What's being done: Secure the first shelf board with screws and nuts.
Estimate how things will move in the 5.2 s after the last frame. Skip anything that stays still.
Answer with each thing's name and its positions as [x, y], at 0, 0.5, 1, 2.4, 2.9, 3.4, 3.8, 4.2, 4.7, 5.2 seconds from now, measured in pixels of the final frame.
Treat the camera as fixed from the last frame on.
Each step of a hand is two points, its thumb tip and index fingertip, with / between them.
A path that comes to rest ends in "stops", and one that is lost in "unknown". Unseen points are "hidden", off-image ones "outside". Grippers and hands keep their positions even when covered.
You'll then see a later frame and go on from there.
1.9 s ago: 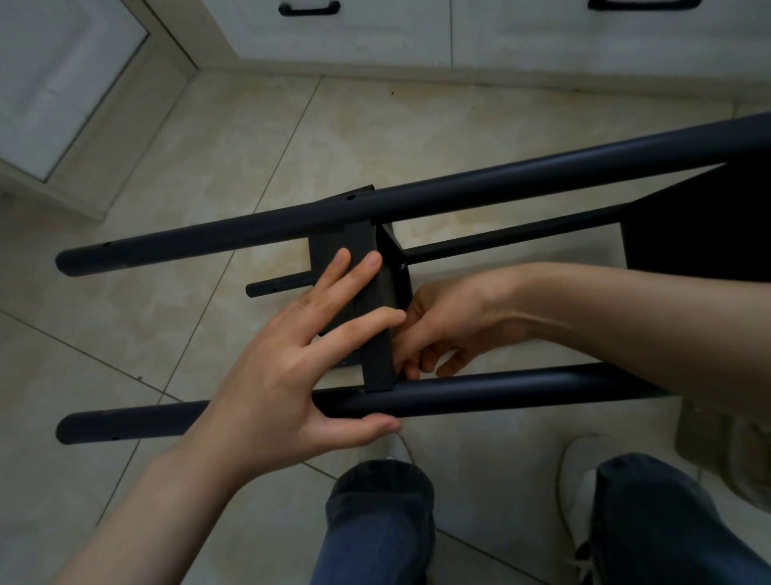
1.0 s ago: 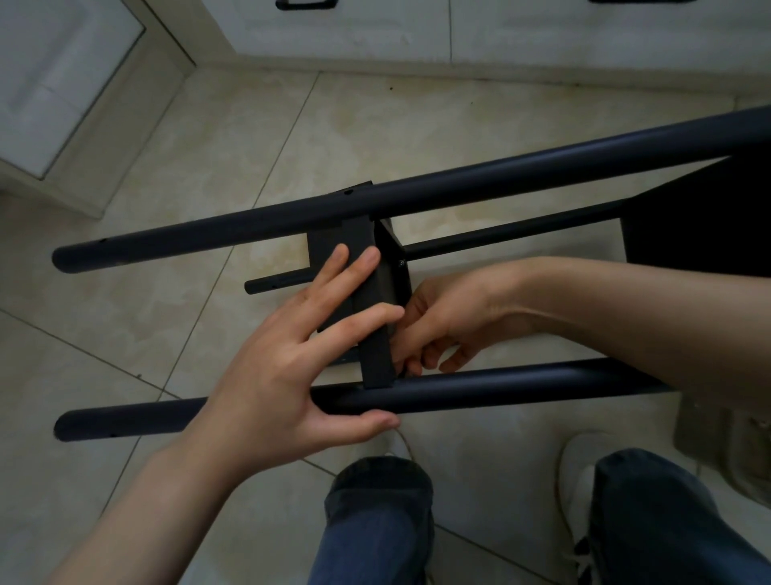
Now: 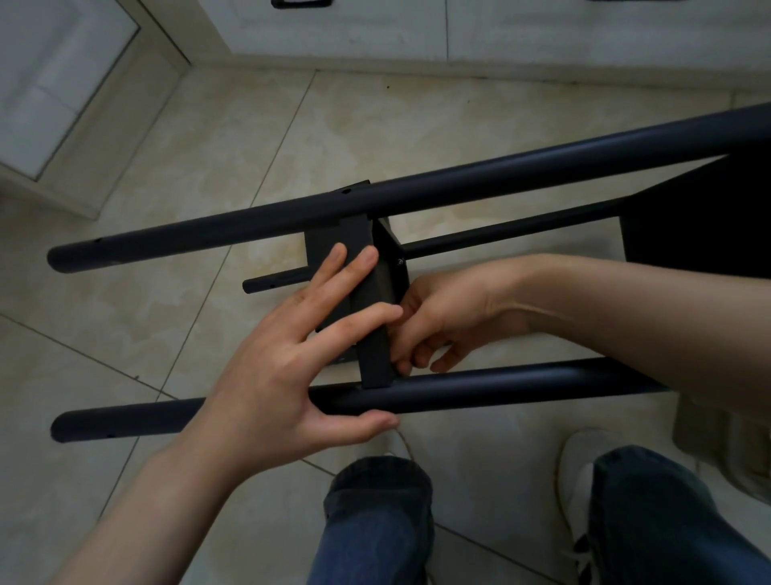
black shelf rack frame: [388, 283] [391, 287] [393, 286] [393, 286] [393, 285] [389, 284] [383, 282] [374, 298] [373, 302] [386, 287]
left hand: [397, 413]/[401, 305] [401, 415]/[401, 308] [401, 414]/[402, 306] [402, 416]/[402, 308] [402, 413]/[403, 305] [398, 410]/[402, 302] [396, 416]/[397, 292] [337, 404]/[340, 386] [256, 396]/[279, 383] [263, 349]/[266, 332]
right hand: [384, 364]/[388, 366] [384, 366]/[388, 370] [382, 366]/[381, 371] [380, 364]/[385, 374] [384, 363]/[387, 370] [380, 360]/[383, 369] [405, 370]/[400, 366] [440, 396]/[411, 362] [488, 380]/[453, 356] [539, 315]/[491, 302]

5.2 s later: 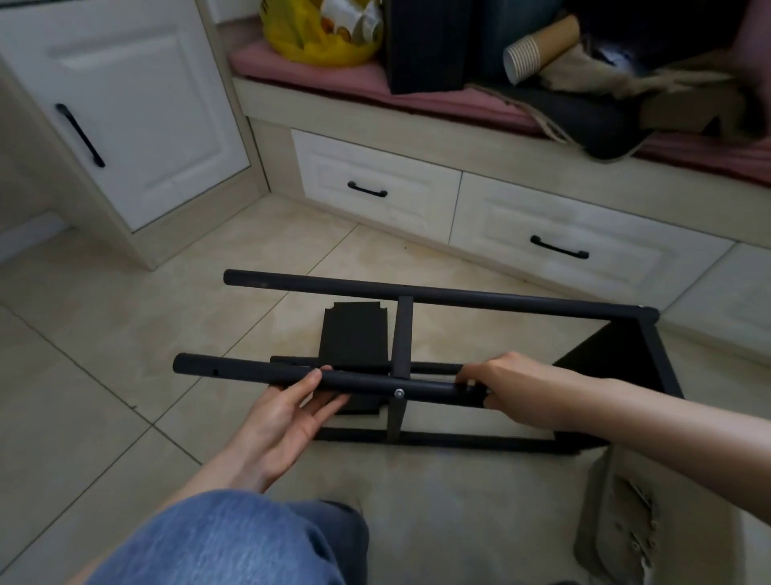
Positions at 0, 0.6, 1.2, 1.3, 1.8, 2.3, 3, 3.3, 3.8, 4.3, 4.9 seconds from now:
black shelf rack frame: [402, 359] [416, 304] [451, 247] [467, 257] [522, 314] [606, 296] [577, 291] [570, 294] [547, 293] [540, 291] [562, 299]
left hand: [321, 377]/[325, 368] [349, 266]/[342, 256] [459, 144]/[451, 135] [473, 159]/[460, 148] [556, 239]/[561, 193] [551, 210]/[564, 182] [476, 244]/[497, 209] [472, 257]/[480, 228] [534, 368]/[523, 389] [551, 363]/[552, 366] [567, 373]/[565, 366]
right hand: [481, 395]/[457, 384] [504, 328]/[480, 315] [552, 286]/[542, 278] [581, 274]/[574, 271] [628, 236]/[631, 193] [724, 250]/[755, 187] [651, 297]/[687, 224] [645, 305]/[677, 248] [636, 305]/[640, 264] [633, 312]/[629, 265] [664, 324]/[659, 271]

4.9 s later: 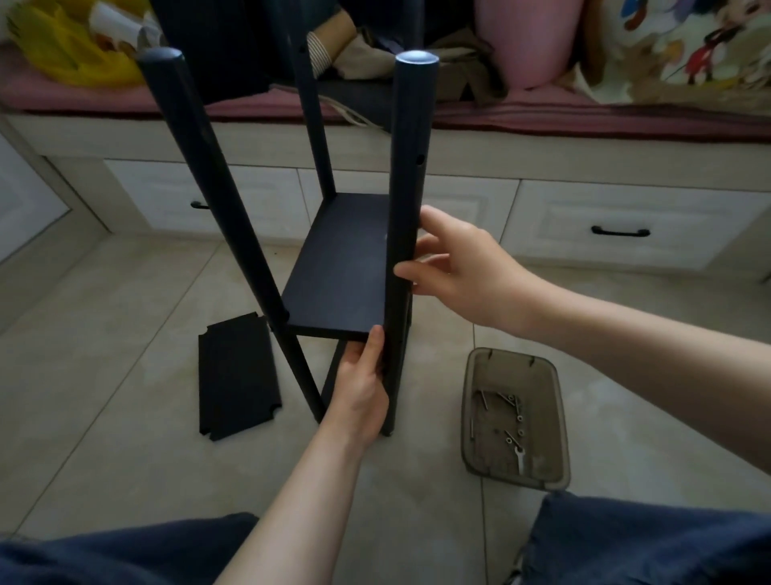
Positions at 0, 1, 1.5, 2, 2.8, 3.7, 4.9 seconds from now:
black shelf rack frame: [347, 268] [361, 273] [365, 272] [365, 272] [359, 271] [347, 270] [349, 269]
translucent plastic hardware box: [516, 417] [509, 417] [451, 444] stops
right hand: [400, 268]/[389, 227] [445, 427]/[469, 416] [435, 427]/[433, 444] [431, 466]/[422, 453] [432, 424]/[429, 416] [415, 367]/[412, 350] [410, 355]/[408, 344]

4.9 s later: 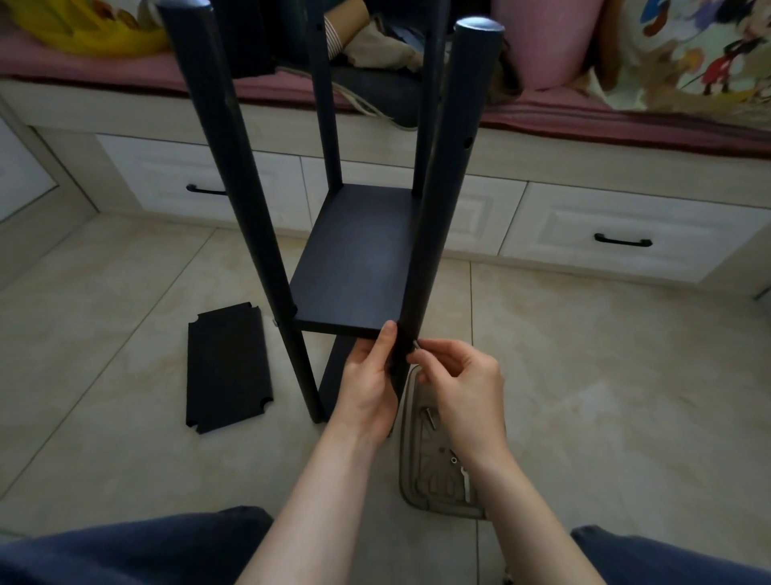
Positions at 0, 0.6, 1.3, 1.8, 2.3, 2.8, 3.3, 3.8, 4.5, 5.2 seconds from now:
black shelf rack frame: [357, 261] [357, 259] [358, 261] [359, 261] [354, 264] [364, 266] [377, 266] stops
left hand: [392, 329]/[401, 322] [394, 328]/[404, 323] [394, 333]/[404, 322] [395, 333]/[401, 322] [409, 344]/[400, 325] [422, 345]/[393, 322] [421, 346]/[385, 324] [426, 346]/[386, 319] [426, 345]/[389, 319] [421, 344]/[393, 322]
right hand: [417, 353]/[415, 341] [417, 351]/[417, 340] [419, 347]/[420, 340] [416, 347]/[418, 346] [415, 339]/[417, 340] [447, 419]/[445, 416] [459, 444]/[456, 436] [459, 439]/[456, 435] [457, 441]/[448, 431] [449, 438]/[447, 434]

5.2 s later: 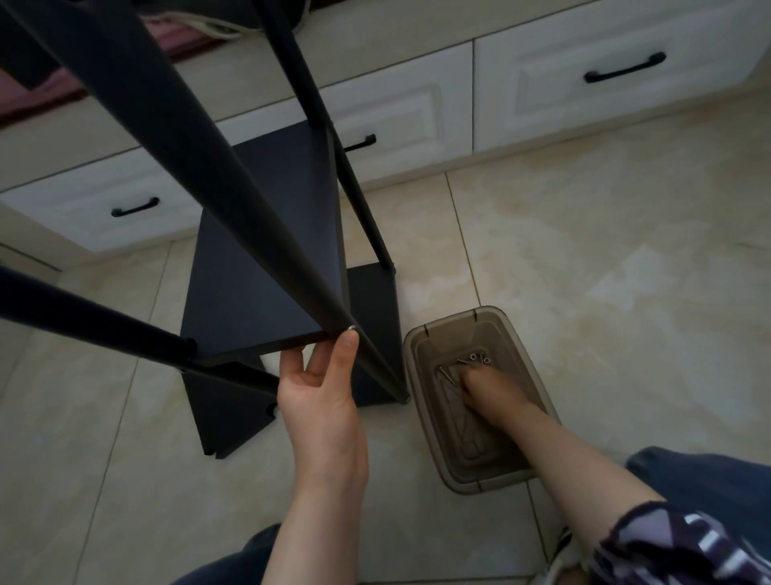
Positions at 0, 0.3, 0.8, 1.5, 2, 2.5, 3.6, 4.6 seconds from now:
black shelf rack frame: [265, 247] [266, 248] [262, 253] [253, 246] [186, 256] [112, 348] [145, 369] [173, 383]
translucent plastic hardware box: [479, 398] [498, 392] [503, 373] stops
silver screw: [353, 328] [353, 328] [352, 327] [356, 326] [270, 306] [141, 387] [175, 429] [209, 454]
small metal nut: hidden hidden hidden hidden hidden hidden [223, 385] [244, 410]
left hand: [352, 335]/[321, 311] [354, 337]/[322, 312] [352, 331]/[343, 331] [353, 318]/[319, 237] [263, 306]/[235, 238] [122, 396]/[114, 339] [170, 436]/[151, 397] [207, 455]/[194, 494]
right hand: [469, 385]/[467, 379] [484, 367]/[481, 360] [460, 353]/[463, 364] [358, 311]/[351, 322] [298, 276]/[298, 293] [213, 327]/[214, 337] [220, 373]/[224, 386] [228, 403]/[241, 402]

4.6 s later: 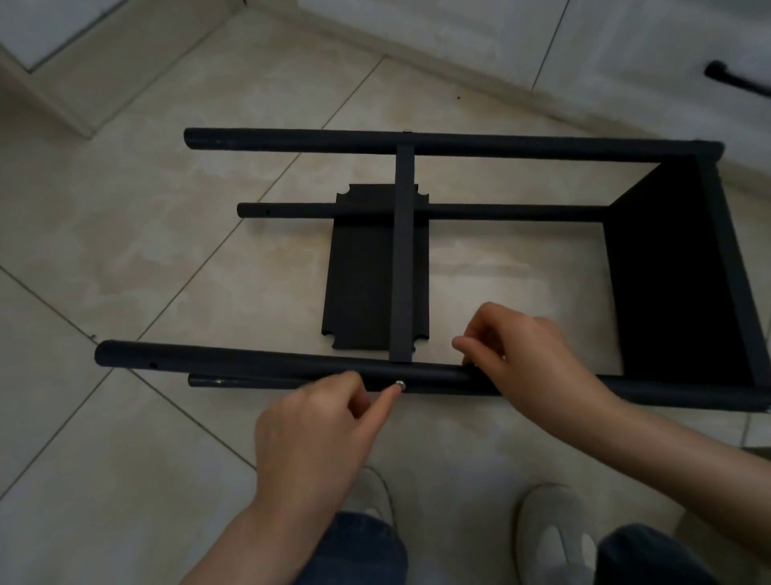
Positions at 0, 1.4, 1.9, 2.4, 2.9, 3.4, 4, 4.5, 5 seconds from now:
small metal nut: [465, 359] hidden hidden hidden [426, 351] [434, 353] hidden hidden hidden
left hand: [399, 386]/[360, 421] [400, 400]/[376, 395] [404, 402]/[367, 384] [400, 417]/[368, 404] [409, 422]/[425, 321] [407, 416]/[418, 335] stops
right hand: [450, 336]/[463, 344] [395, 362]/[382, 355] [391, 366]/[363, 343] [395, 377]/[358, 344] [422, 359]/[433, 351] [439, 351]/[433, 353] [403, 367]/[404, 377] [395, 378]/[392, 382] [398, 383]/[393, 383]

